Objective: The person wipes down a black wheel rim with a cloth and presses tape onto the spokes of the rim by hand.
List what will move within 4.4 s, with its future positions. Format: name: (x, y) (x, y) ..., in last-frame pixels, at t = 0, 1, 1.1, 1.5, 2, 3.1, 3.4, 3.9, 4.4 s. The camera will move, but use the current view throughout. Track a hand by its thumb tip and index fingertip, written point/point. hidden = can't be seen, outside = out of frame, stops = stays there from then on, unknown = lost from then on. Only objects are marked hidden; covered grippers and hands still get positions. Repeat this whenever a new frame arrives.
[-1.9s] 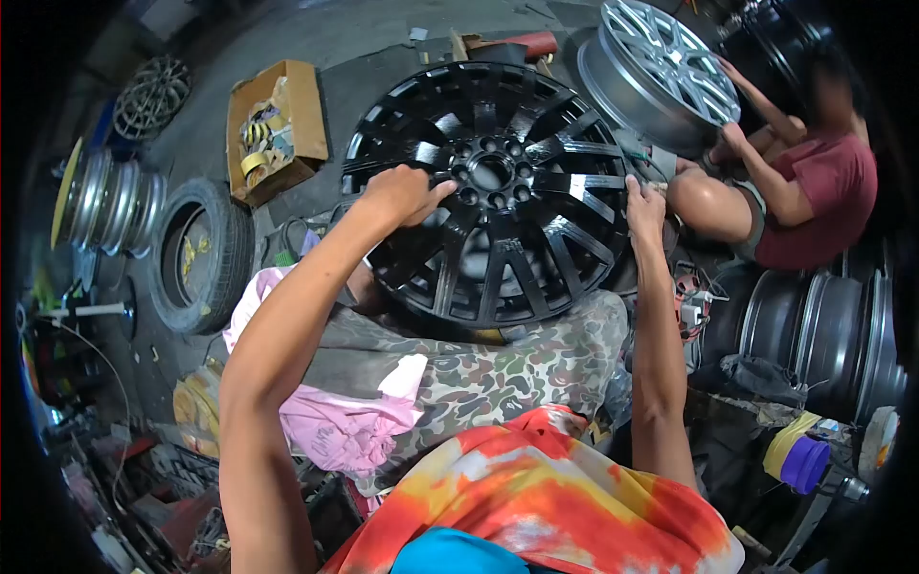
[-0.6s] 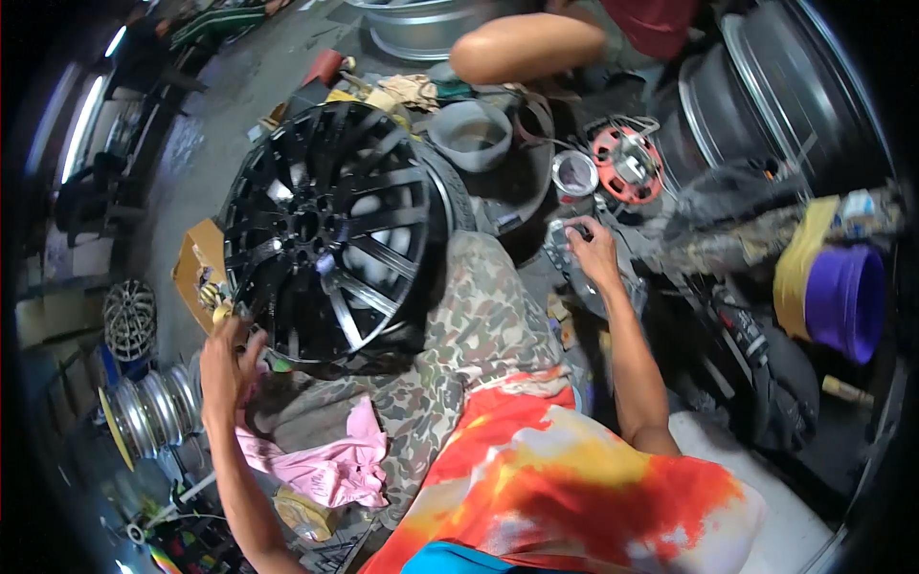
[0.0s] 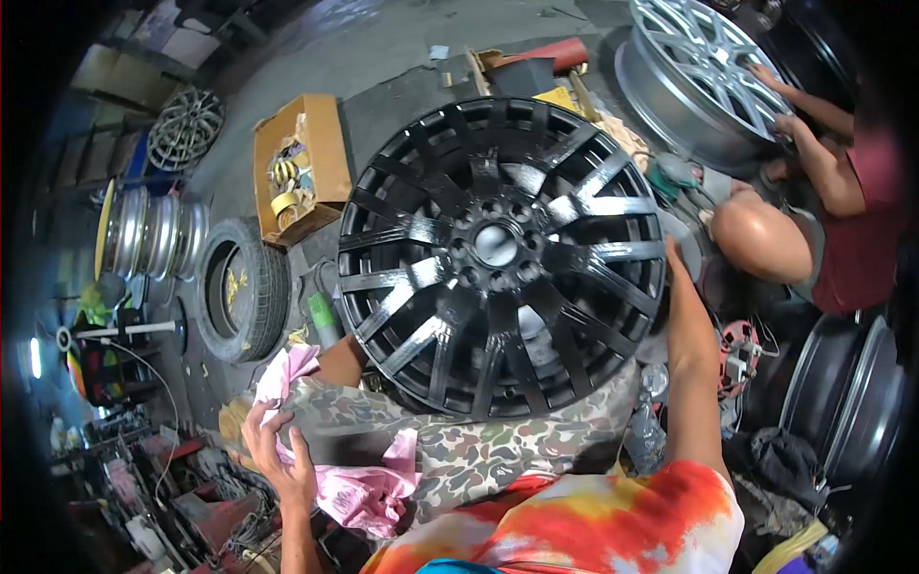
pink cloth: (356, 485) (373, 461) (372, 462) (372, 480) (295, 471) (363, 449) (462, 538) (481, 452) (557, 472)
small dark piece of sandpaper: hidden (661, 258) (660, 259) (659, 259) hidden hidden (636, 452) hidden hidden
left hand: (292, 425)/(284, 416) (369, 444)/(358, 438) (391, 470)/(377, 467) (379, 523)/(346, 513) (241, 534)/(245, 536) (321, 524)/(302, 488) outside/(408, 563) (469, 477)/(460, 466) (548, 513)/(547, 480)
right hand: (647, 244)/(648, 242) (651, 253)/(656, 247) (650, 254)/(656, 250) (654, 253)/(655, 246) (664, 280)/(666, 266) (697, 395)/(699, 388) (655, 450)/(649, 430) (492, 509)/(466, 500) (578, 484)/(556, 465)

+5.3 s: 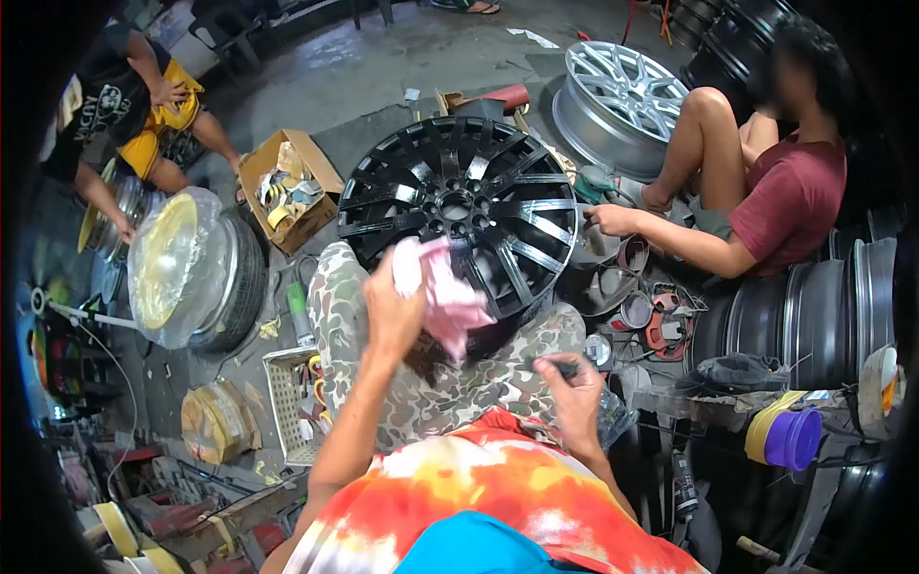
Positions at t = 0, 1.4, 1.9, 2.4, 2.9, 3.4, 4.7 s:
pink cloth: (441, 291) (499, 308) (482, 374) (469, 366) (461, 405) (452, 415) (463, 325)
small dark piece of sandpaper: (564, 369) (596, 341) (555, 331) (519, 305) (472, 316) (478, 319) hidden
left hand: (424, 266)/(422, 244) (510, 381)/(513, 357) (480, 379)/(486, 332) (454, 380)/(463, 314) (462, 422)/(476, 390) (445, 412)/(447, 386) (458, 350)/(456, 316)
right hand: (540, 360)/(542, 355) (572, 329)/(582, 329) (542, 325)/(551, 324) (509, 307)/(514, 294) (495, 324)/(479, 310) (494, 325)/(480, 315) (497, 307)/(494, 305)

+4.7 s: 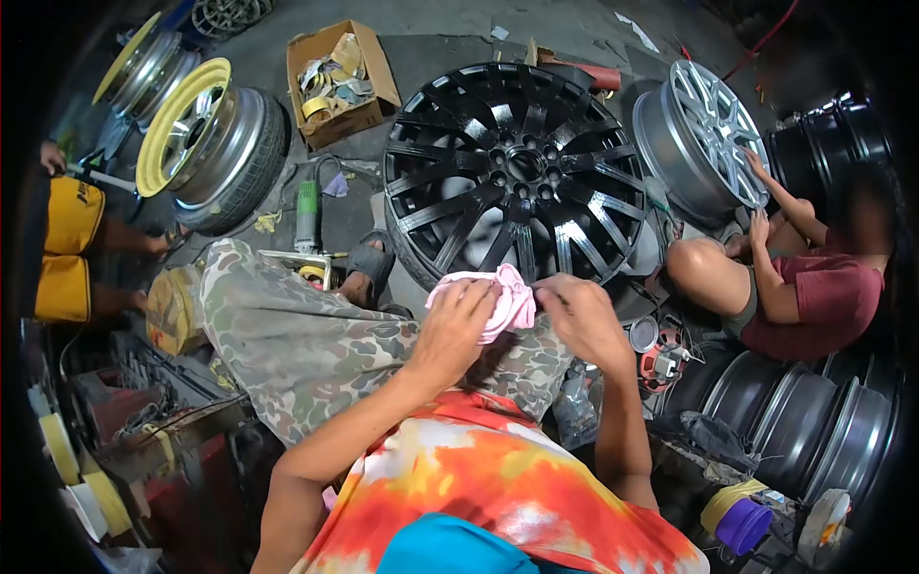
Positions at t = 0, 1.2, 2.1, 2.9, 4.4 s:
pink cloth: (498, 300) (488, 315) (497, 311) (431, 385) (445, 351)
small dark piece of sandpaper: hidden (611, 369) (632, 359) (636, 367) (511, 303)
left hand: (482, 323)/(495, 289) (501, 314)/(508, 275) (487, 325)/(504, 280) (433, 362)/(439, 367) (441, 328)/(434, 317)
right hand: (544, 297)/(539, 292) (605, 361)/(606, 350) (626, 356)/(629, 346) (632, 358)/(636, 350) (518, 323)/(521, 300)

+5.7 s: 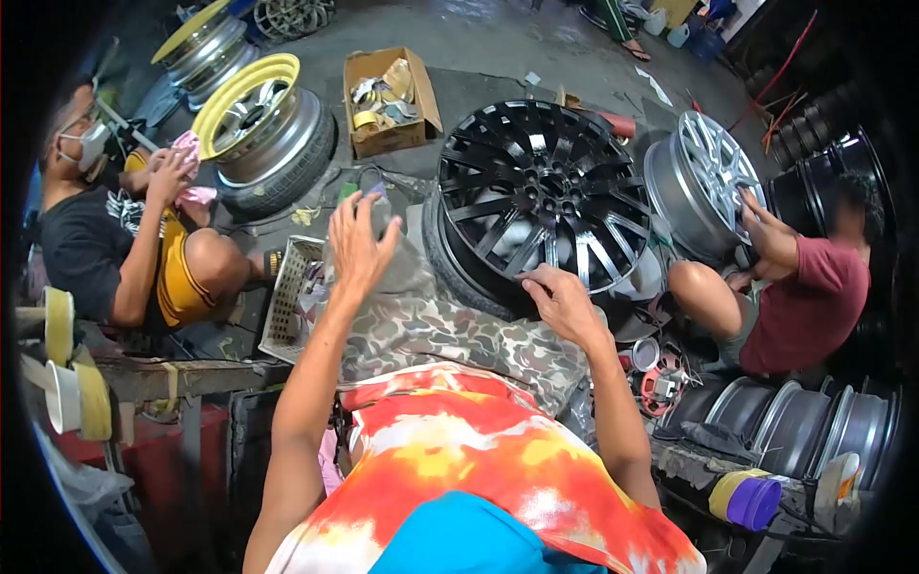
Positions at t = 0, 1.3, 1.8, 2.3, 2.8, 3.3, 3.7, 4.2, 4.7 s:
small dark piece of sandpaper: (523, 278) hidden hidden hidden (500, 242) hidden hidden hidden hidden
left hand: (394, 218)/(375, 191) (452, 130)/(447, 148) stops
right hand: (528, 285)/(521, 279) (500, 255)/(507, 265) (491, 252)/(495, 251) (509, 220)/(508, 235) (503, 245)/(508, 250) (527, 239)/(535, 237) (519, 239)/(527, 241) (528, 227)/(534, 222) (526, 240)/(535, 241)

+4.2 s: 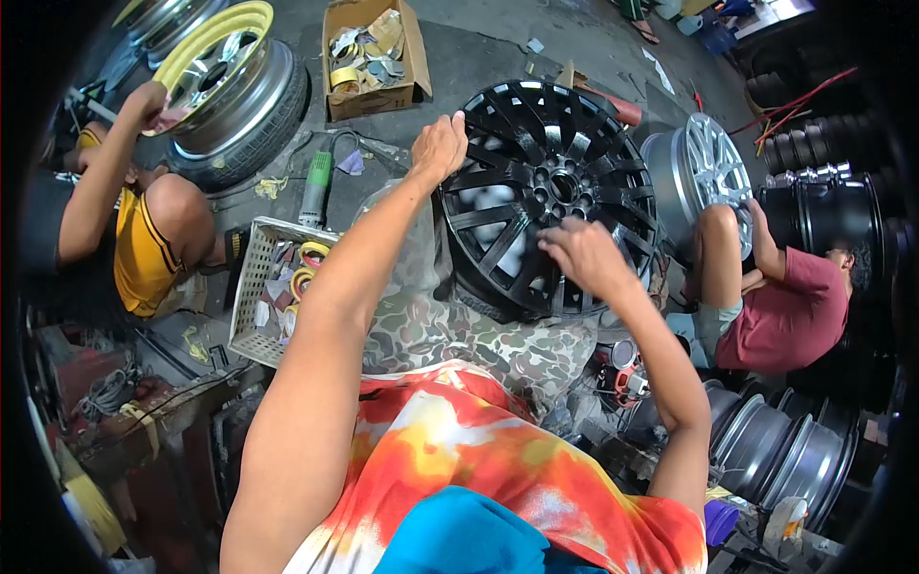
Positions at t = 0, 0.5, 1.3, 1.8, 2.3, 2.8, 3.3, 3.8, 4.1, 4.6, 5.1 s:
left hand: (460, 109)/(451, 127) (460, 110)/(449, 129) (460, 109)/(450, 127) (460, 109)/(447, 127) (460, 108)/(450, 124) (441, 119)/(437, 130) (367, 228)/(383, 242) (351, 249)/(366, 263) (348, 266)/(363, 278) (329, 302)/(347, 310) (245, 303)/(273, 297)
right hand: (542, 245)/(547, 237) (537, 259)/(546, 259) (544, 247)/(547, 242) (511, 303)/(506, 281) (507, 298)/(506, 281) (626, 261)/(628, 248) (624, 264)/(628, 252) (626, 264)/(630, 253) (626, 263)/(629, 251) (624, 260)/(626, 248) (622, 258)/(621, 243)

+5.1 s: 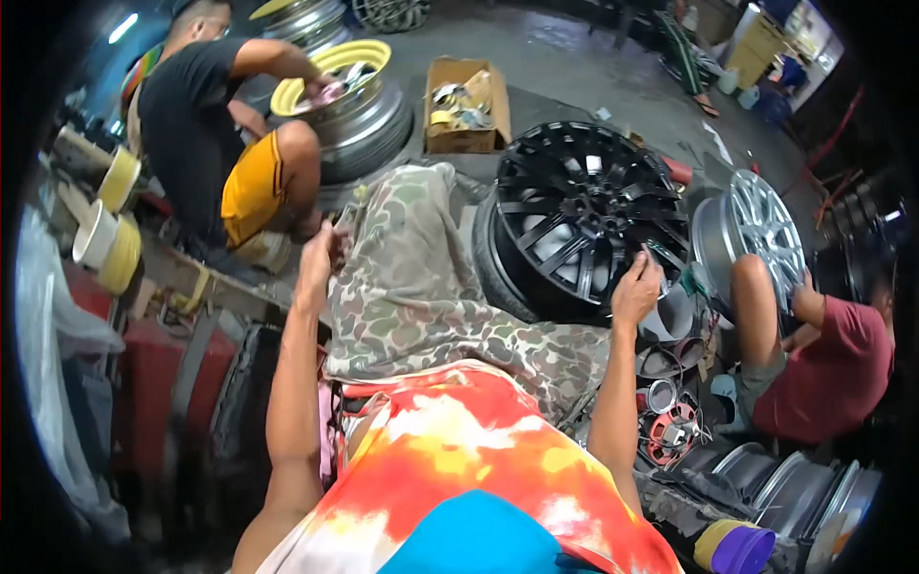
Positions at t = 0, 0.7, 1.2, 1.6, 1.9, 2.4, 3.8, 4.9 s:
left hand: (327, 222)/(349, 232) (421, 173)/(405, 152) (413, 169)/(401, 152) (407, 170)/(396, 155) (410, 169)/(399, 154) (413, 170)/(403, 154) (408, 169)/(400, 155) (437, 167)/(430, 150)
right hand: (643, 251)/(645, 244) (640, 253)/(643, 242) (535, 272)/(533, 250) (535, 252)/(542, 256) (534, 250)/(543, 256) (520, 239)/(522, 223) (532, 209)/(535, 214) (507, 218)/(514, 226)

